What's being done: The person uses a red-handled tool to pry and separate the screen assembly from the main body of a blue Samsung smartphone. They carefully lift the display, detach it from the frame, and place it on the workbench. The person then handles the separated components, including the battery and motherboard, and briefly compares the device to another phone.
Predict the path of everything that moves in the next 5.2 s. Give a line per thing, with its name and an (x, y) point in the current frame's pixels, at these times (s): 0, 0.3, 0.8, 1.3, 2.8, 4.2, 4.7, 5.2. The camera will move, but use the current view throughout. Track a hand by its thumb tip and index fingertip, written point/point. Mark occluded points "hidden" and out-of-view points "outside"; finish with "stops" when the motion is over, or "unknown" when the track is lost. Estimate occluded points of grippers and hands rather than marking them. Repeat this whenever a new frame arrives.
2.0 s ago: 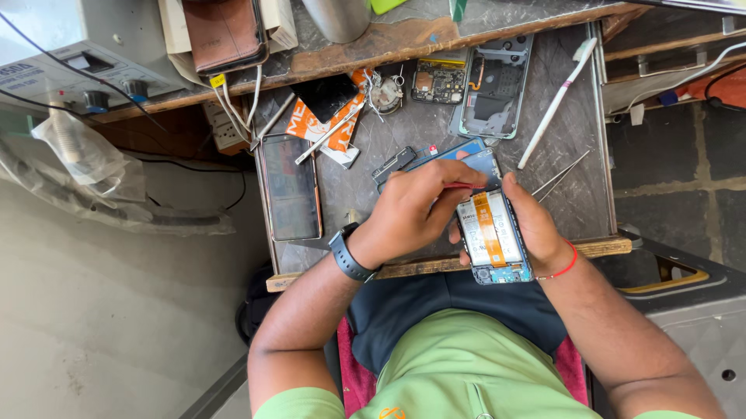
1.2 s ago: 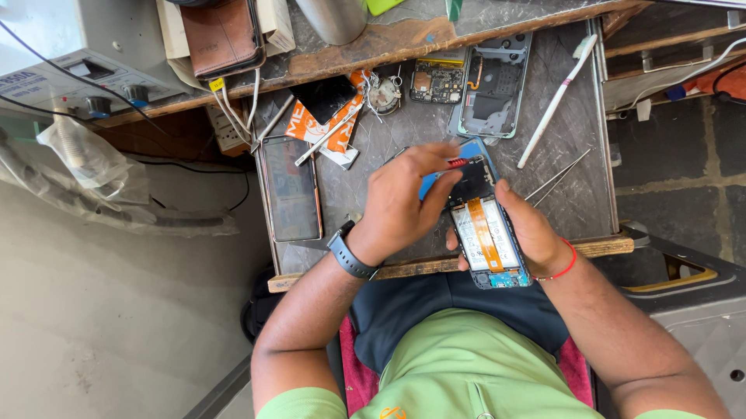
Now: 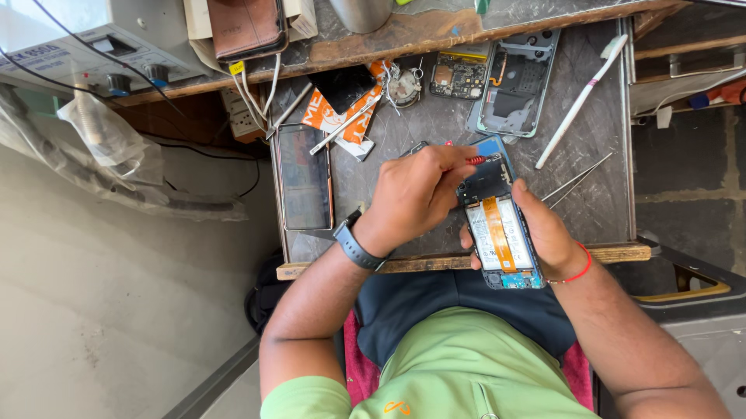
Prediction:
opened Samsung smartphone: (498, 221) (497, 222) (500, 218) (497, 221) (497, 222) (493, 233) (491, 236) (490, 239)
red-handled screwdriver: (472, 161) (464, 161) (436, 161) (462, 164) (465, 164) (489, 189) (484, 189) (477, 180)
black plastic motherboard cover: (486, 179) (485, 179) (488, 173) (487, 179) (487, 180) (488, 198) (485, 199) (481, 199)
left hand: (473, 169)/(458, 160) (478, 170)/(457, 151) (464, 160)/(440, 146) (478, 170)/(455, 155) (481, 170)/(464, 145) (481, 187)/(482, 168) (476, 189)/(475, 173) (470, 185)/(462, 176)
right hand: (522, 179)/(465, 193) (522, 180)/(465, 191) (528, 174)/(465, 181) (523, 179)/(464, 192) (523, 181)/(466, 193) (512, 192)/(466, 208) (510, 200)/(461, 222) (521, 208)/(460, 232)

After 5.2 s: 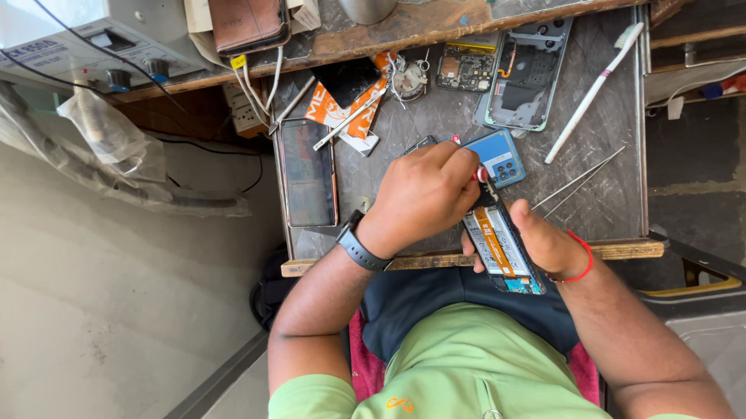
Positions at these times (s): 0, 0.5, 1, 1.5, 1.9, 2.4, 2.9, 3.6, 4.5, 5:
opened Samsung smartphone: (494, 235) (497, 222) (495, 215) (495, 209) (505, 206) (505, 205) (489, 212) (483, 219) (482, 226) (483, 228)
red-handled screwdriver: (481, 175) (463, 157) (450, 152) (467, 157) (460, 147) (459, 153) (466, 165) (443, 161) (448, 170) (453, 179)
black plastic motherboard cover: (485, 194) (482, 176) (480, 171) (483, 164) (491, 161) (493, 160) (485, 169) (459, 177) (455, 186) (458, 194)
left hand: (474, 181)/(466, 171) (460, 169)/(451, 158) (454, 164)/(451, 154) (453, 172)/(451, 154) (447, 161)/(447, 143) (464, 161)/(470, 131) (479, 185)/(483, 140) (453, 204)/(450, 161) (453, 210)/(464, 158) (448, 214)/(456, 175)
right hand: (527, 203)/(464, 228) (502, 194)/(467, 222) (511, 187)/(457, 193) (511, 175)/(473, 199) (528, 172)/(485, 187) (528, 166)/(469, 172) (518, 174)/(462, 182) (493, 177)/(446, 182) (479, 185)/(442, 188) (488, 195)/(453, 211)

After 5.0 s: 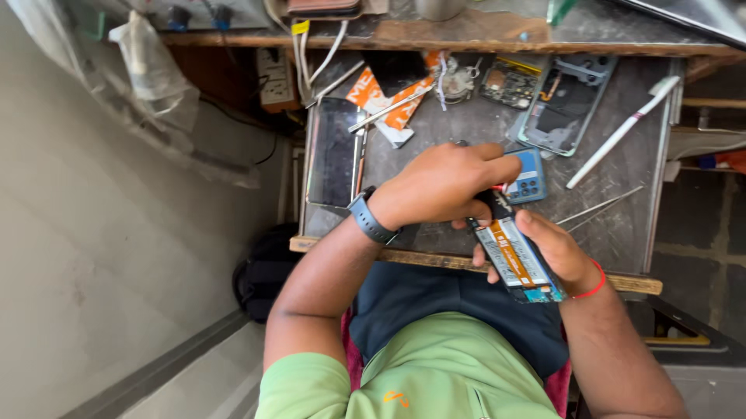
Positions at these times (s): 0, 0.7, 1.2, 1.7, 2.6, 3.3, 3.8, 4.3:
opened Samsung smartphone: (508, 242) (518, 248) (515, 244) (526, 232) (543, 236) (535, 244) (528, 247) (526, 243)
red-handled screwdriver: (499, 186) (508, 184) (500, 186) (477, 142) (490, 159) (513, 242) (513, 220) (511, 239)
black plastic motherboard cover: (494, 204) (500, 206) (501, 199) (484, 162) hidden (467, 162) stops
left hand: (484, 219)/(504, 182) (489, 220)/(504, 178) (490, 214)/(493, 185) (498, 179)/(482, 158) (505, 172)/(506, 159) (512, 240)/(550, 211) (515, 226)/(526, 213) (509, 241)/(549, 215)
right hand: (522, 211)/(480, 220) (525, 218)/(484, 228) (528, 209)/(481, 220) (554, 198)/(493, 187) (597, 221)/(515, 192) (579, 250)/(518, 217) (572, 249)/(503, 226) (566, 239)/(505, 225)

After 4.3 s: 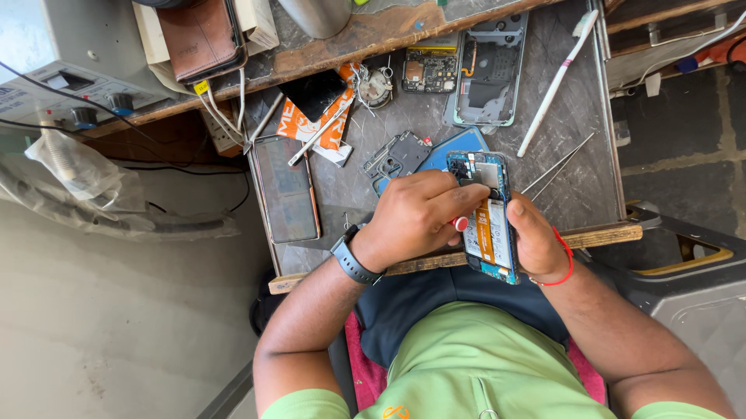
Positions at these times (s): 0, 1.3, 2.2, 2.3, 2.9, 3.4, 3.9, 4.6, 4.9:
opened Samsung smartphone: (485, 216) (480, 232) (496, 204) (499, 203) (495, 214) (483, 218) stops
red-handled screwdriver: (459, 223) (458, 215) (445, 232) (445, 242) (429, 176) (449, 186) (447, 184) (448, 188) (450, 193)
left hand: (462, 224)/(485, 190) (459, 217)/(458, 203) (472, 243)/(482, 230) (475, 258)/(480, 247) (474, 205)/(455, 138) (475, 199)/(481, 161) (477, 194)/(484, 159) (478, 200)/(486, 160) (470, 210)/(489, 158)
right hand: (518, 203)/(462, 203) (497, 212)/(449, 211) (537, 186)/(467, 172) (541, 185)/(469, 168) (533, 203)/(482, 179) (492, 214)/(486, 181) (489, 222)/(483, 183) (496, 213)/(485, 185) (495, 210)/(488, 185)

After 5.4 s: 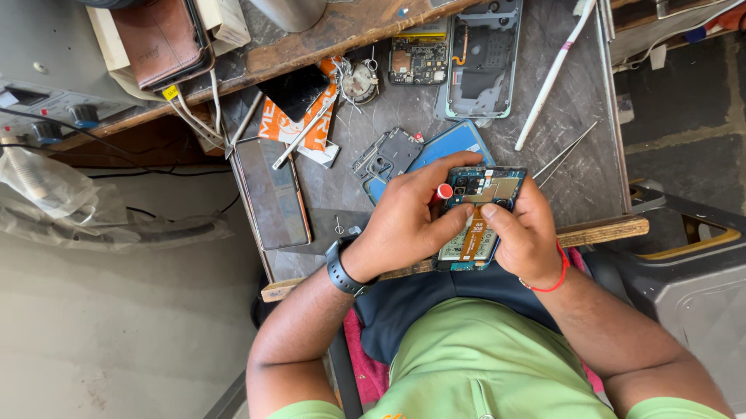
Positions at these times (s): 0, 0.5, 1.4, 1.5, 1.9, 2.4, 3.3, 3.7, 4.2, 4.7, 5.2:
opened Samsung smartphone: (478, 219) (472, 216) (450, 144) (463, 147) (466, 144) (480, 147) (495, 152) (484, 153) (474, 147) (459, 144) (431, 147)
red-handled screwdriver: (443, 193) (439, 181) (355, 157) (366, 162) (373, 171) (394, 154) (408, 161) (392, 160) (372, 148) (362, 148) (358, 134)
left hand: (464, 210)/(477, 154) (463, 201)/(467, 162) (414, 155)/(372, 98) (425, 161)/(380, 94) (436, 178)/(392, 100) (436, 168)/(402, 90) (448, 173)/(426, 108) (444, 173)/(392, 93) (431, 166)/(379, 83) (423, 159)/(372, 86) (419, 153)/(373, 83)
right hand: (490, 207)/(482, 182) (481, 220)/(479, 174) (511, 182)/(526, 128) (520, 173)/(540, 114) (537, 156)/(546, 110) (552, 154)/(564, 106) (565, 146)/(565, 127) (556, 148)/(558, 118) (550, 161)/(550, 117) (526, 152)/(524, 129) (427, 212)/(440, 115)

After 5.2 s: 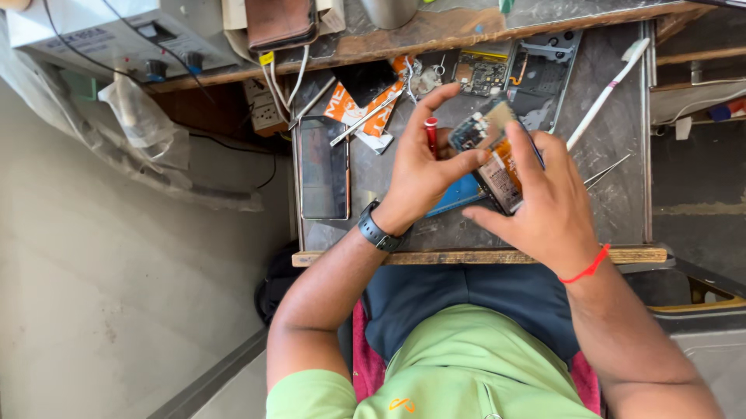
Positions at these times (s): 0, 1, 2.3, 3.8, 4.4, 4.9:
opened Samsung smartphone: (495, 155) (602, 148) (593, 156) (559, 174) (545, 192) (546, 192)
red-handled screwdriver: (431, 132) (444, 139) (478, 138) (453, 129) (433, 139) (435, 143)
SIM tray with red and white SIM card: hidden (480, 140) (480, 140) (475, 138) (495, 154) (497, 158)
left hand: (482, 159)/(457, 89) (447, 171)/(434, 139) (477, 144)/(481, 135) (468, 141)/(464, 127) (482, 157)/(482, 152) (479, 161)/(480, 156)
right hand: (475, 215)/(516, 126) (648, 160)/(579, 130) (646, 158)/(578, 130) (576, 174)/(540, 146) (566, 190)/(521, 168) (567, 189)/(516, 173)

